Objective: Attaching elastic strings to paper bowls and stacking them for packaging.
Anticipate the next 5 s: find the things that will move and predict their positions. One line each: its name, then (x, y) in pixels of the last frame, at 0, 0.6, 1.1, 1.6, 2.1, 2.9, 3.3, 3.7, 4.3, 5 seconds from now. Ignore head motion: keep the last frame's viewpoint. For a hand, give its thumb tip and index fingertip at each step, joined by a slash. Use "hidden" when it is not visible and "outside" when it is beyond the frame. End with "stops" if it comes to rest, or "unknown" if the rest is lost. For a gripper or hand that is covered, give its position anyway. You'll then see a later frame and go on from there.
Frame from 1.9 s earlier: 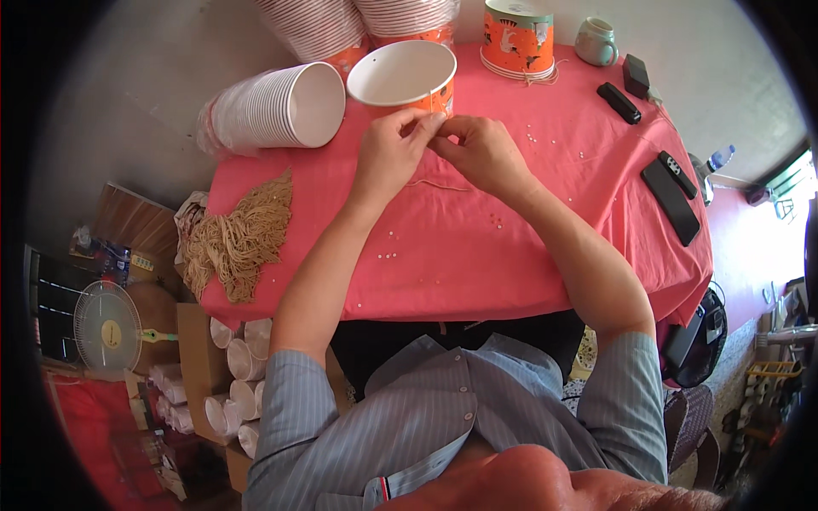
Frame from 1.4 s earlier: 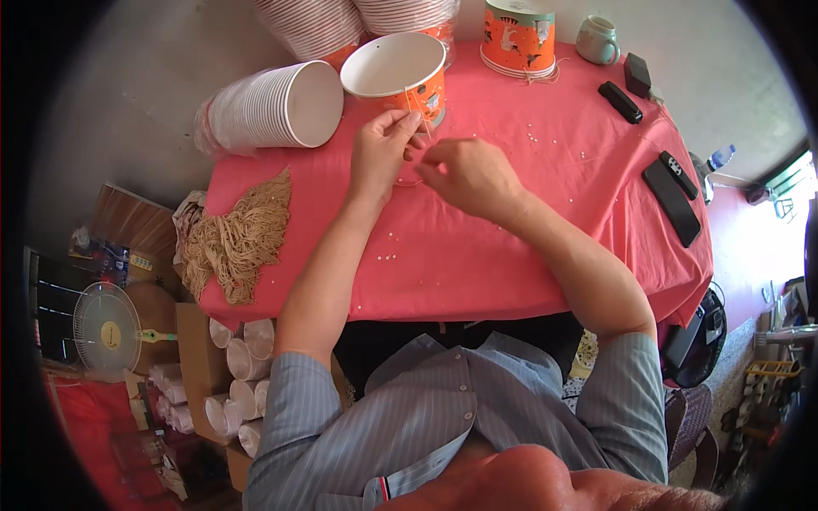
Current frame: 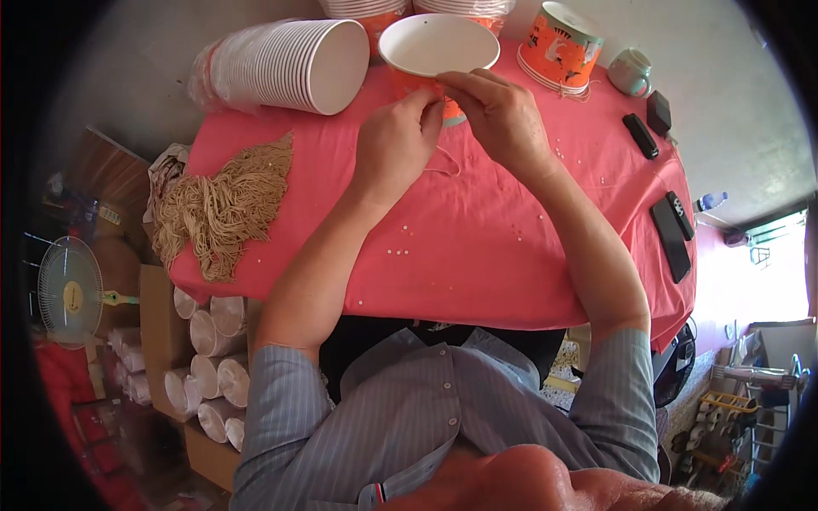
orange paper bowl with white inside: (438, 55) (442, 59) (443, 77) stops
tan elastic string: (445, 151) (447, 157) (438, 157) (421, 148) (426, 143) (433, 148) stops
left hand: (441, 106)/(438, 100) (439, 111)/(434, 106) (431, 103)/(431, 96) (437, 104)/(444, 112) (445, 111)/(453, 124) (439, 110)/(452, 116) (447, 114)/(457, 120) (440, 108)/(453, 115) (449, 114)/(453, 119) (442, 108)/(445, 113)
right hand: (453, 91)/(447, 76) (453, 100)/(449, 93) (456, 96)/(447, 92) (451, 100)/(444, 97) (456, 104)/(449, 103) (461, 105)/(451, 103) (463, 104)/(453, 101) (463, 105)/(450, 99) (464, 104)/(450, 99) (470, 93)/(468, 82)

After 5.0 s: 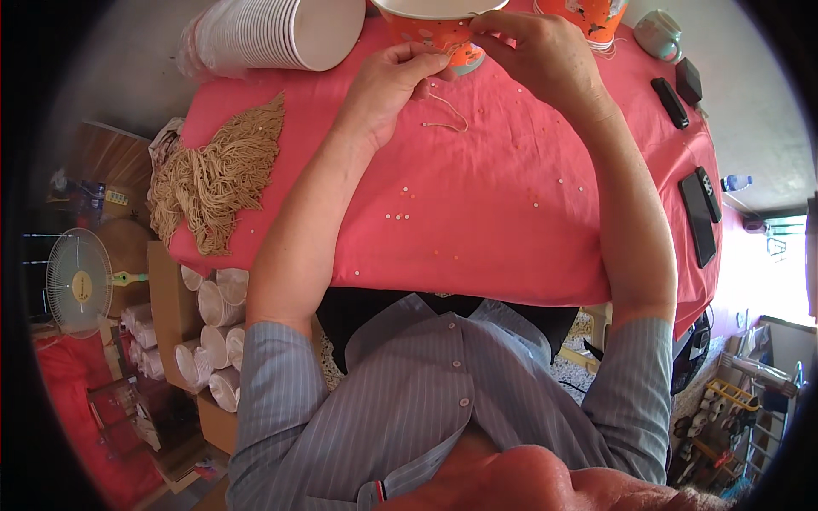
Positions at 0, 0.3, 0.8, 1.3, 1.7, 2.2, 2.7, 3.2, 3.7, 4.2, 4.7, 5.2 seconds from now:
orange paper bowl with white inside: (441, 22) (444, 22) (444, 22) (445, 20) (440, 19) (434, 21) (433, 29) (437, 23) (429, 14) (436, 3) stops
tan elastic string: (440, 97) (436, 95) (449, 78) (438, 89) (435, 86) (435, 95) (437, 95) (433, 91) (430, 90) (447, 63) (437, 67) (435, 65)
left hand: (446, 55)/(450, 61) (442, 53)/(450, 61) (444, 55)/(450, 60) (442, 47)/(448, 51) (445, 45)/(449, 47) (450, 46)/(455, 45) (439, 47)/(445, 44) (437, 46)/(440, 43) (432, 50)/(435, 49) (438, 45)/(443, 46) (436, 47)/(440, 48) (434, 45)/(437, 41)
right hand: (478, 39)/(476, 27) (476, 55)/(469, 50) (473, 83)/(469, 79) (470, 48)/(461, 37) (467, 23)/(460, 29) outside/(475, 7) outside/(468, 7) outside/(479, 4) outside (673, 164)/(690, 130) (686, 210)/(710, 183) (685, 209)/(712, 182)

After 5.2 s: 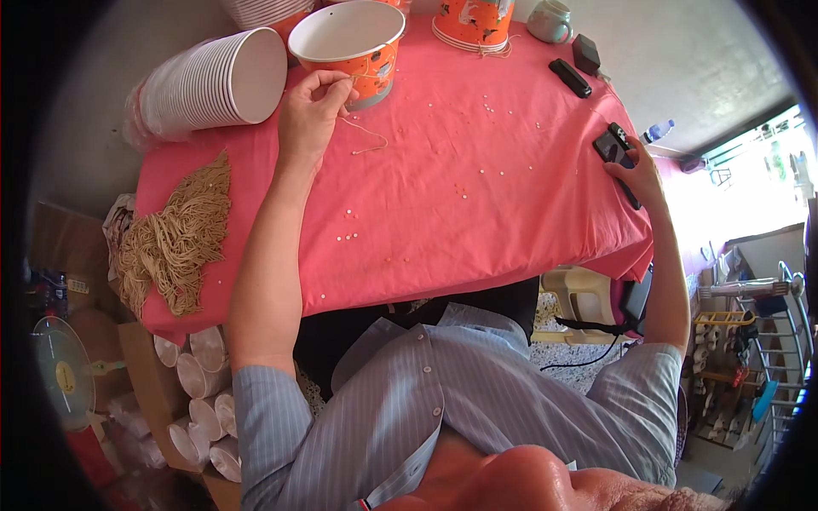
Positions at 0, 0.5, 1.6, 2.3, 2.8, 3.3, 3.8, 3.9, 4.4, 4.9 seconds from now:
orange paper bowl with white inside: (348, 46) (348, 46) (342, 42) (337, 33) (344, 42) (343, 48) (364, 102) stops
tan elastic string: (354, 100) (355, 96) (362, 81) (354, 59) (365, 65) (295, 51) (337, 61) (333, 64) (425, 5) (339, 72)
left hand: (350, 82)/(352, 78) (348, 81)/(352, 82) (365, 82)/(363, 79) (349, 67)/(346, 61) (349, 74)/(355, 71) (240, 66)/(262, 52) (302, 54)/(306, 43) (312, 60)/(314, 48) (293, 59)/(297, 56) (318, 65)/(314, 37)
right hand: (608, 166)/(627, 135) (510, 98)/(510, 84) (374, 62)/(373, 61) (371, 59)/(361, 43) (367, 63)/(360, 54) (374, 60)/(369, 53) (423, 17)/outside (362, 44)/(345, 19) outside/(428, 1) (346, 69)/(337, 19)

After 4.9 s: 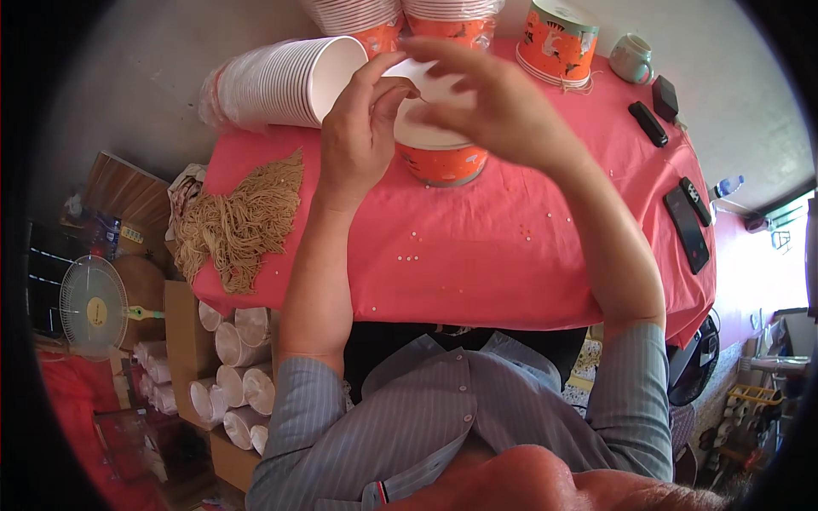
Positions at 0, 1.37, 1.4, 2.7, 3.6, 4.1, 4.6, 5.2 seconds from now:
orange paper bowl with white inside: (442, 134) (442, 134) (442, 134) (442, 134) (467, 129) stops
tan elastic string: (419, 97) (396, 76) (395, 77) (404, 77) (410, 103) stops
left hand: (399, 87)/(395, 58) (388, 82)/(385, 69) (388, 82)/(385, 70) (383, 129)/(389, 87) (413, 146)/(399, 102) (407, 148)/(397, 97) stops
right hand: (426, 97)/(419, 43) (404, 84)/(398, 72) (405, 82)/(399, 72) (420, 73)/(418, 73) (429, 102)/(426, 105) (433, 105)/(429, 109) (424, 107)/(420, 114) (420, 106)/(418, 114)

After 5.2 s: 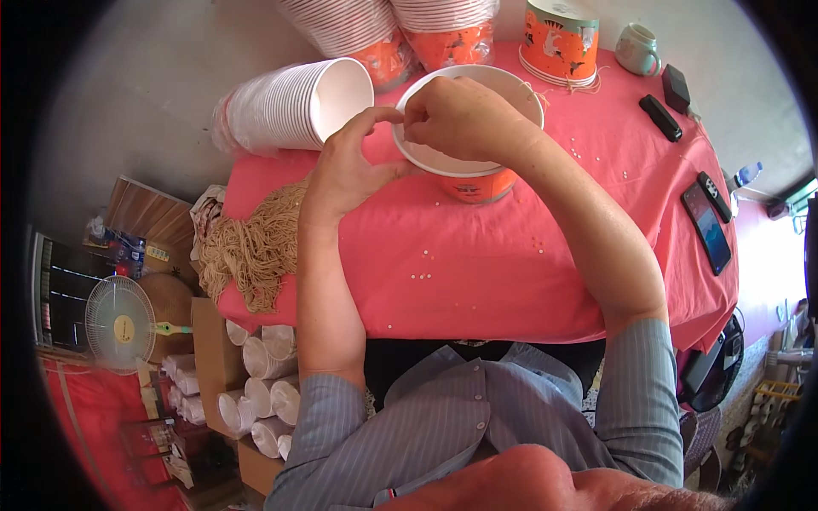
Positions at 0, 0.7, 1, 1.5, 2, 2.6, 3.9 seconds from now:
orange paper bowl with white inside: (470, 138) (468, 140) (468, 141) (470, 140) (470, 139) (469, 141) (446, 150)
tan elastic string: (405, 125) (405, 136) (403, 138) (405, 132) (401, 133) (400, 133) (396, 75)
left hand: (413, 165)/(399, 114) (405, 152)/(402, 131) (397, 147)/(401, 141) (398, 145)/(402, 130) (399, 146)/(402, 130) (395, 141)/(397, 141) (374, 104)/(383, 107)
right hand: (419, 125)/(419, 132) (418, 128)/(419, 130) (416, 127)/(420, 131) (421, 122)/(421, 125) (421, 125)/(417, 130) (419, 127)/(421, 133) (433, 11)/(423, 34)

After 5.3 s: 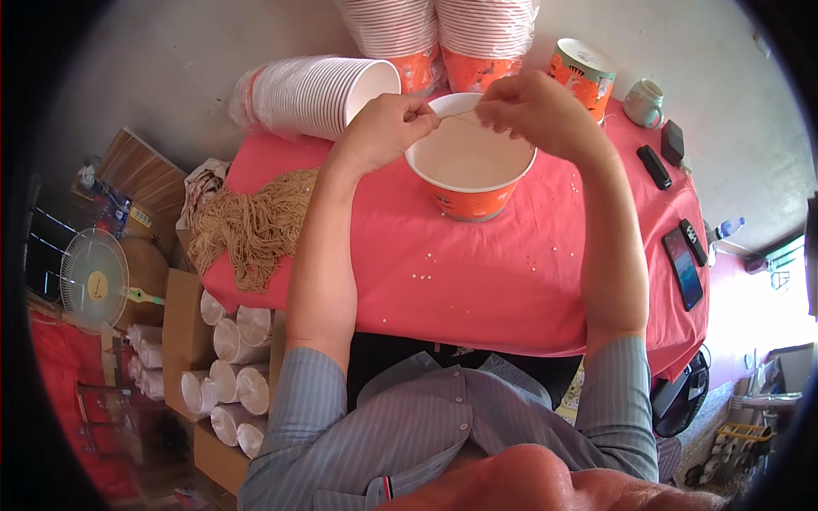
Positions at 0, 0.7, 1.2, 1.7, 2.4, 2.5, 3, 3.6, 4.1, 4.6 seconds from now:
tan elastic string: (456, 116) (438, 127) (436, 126) (437, 127) (437, 130) (437, 127) (435, 127) (441, 135) (466, 144) (465, 141)
left hand: (434, 120)/(431, 127) (435, 105)/(441, 118) (433, 114)/(441, 124) (436, 118)/(437, 134) (428, 118)/(429, 116) (428, 113)/(429, 115) (421, 107)/(424, 120) (427, 130)/(429, 142) stops
right hand: (485, 111)/(487, 115) (451, 126)/(437, 122) (442, 105)/(431, 101) (447, 107)/(437, 112) (447, 115)/(446, 120) (450, 112)/(446, 113) (452, 115)/(450, 118) (449, 119)/(445, 123) (454, 126)/(447, 124) (453, 130)/(448, 123)

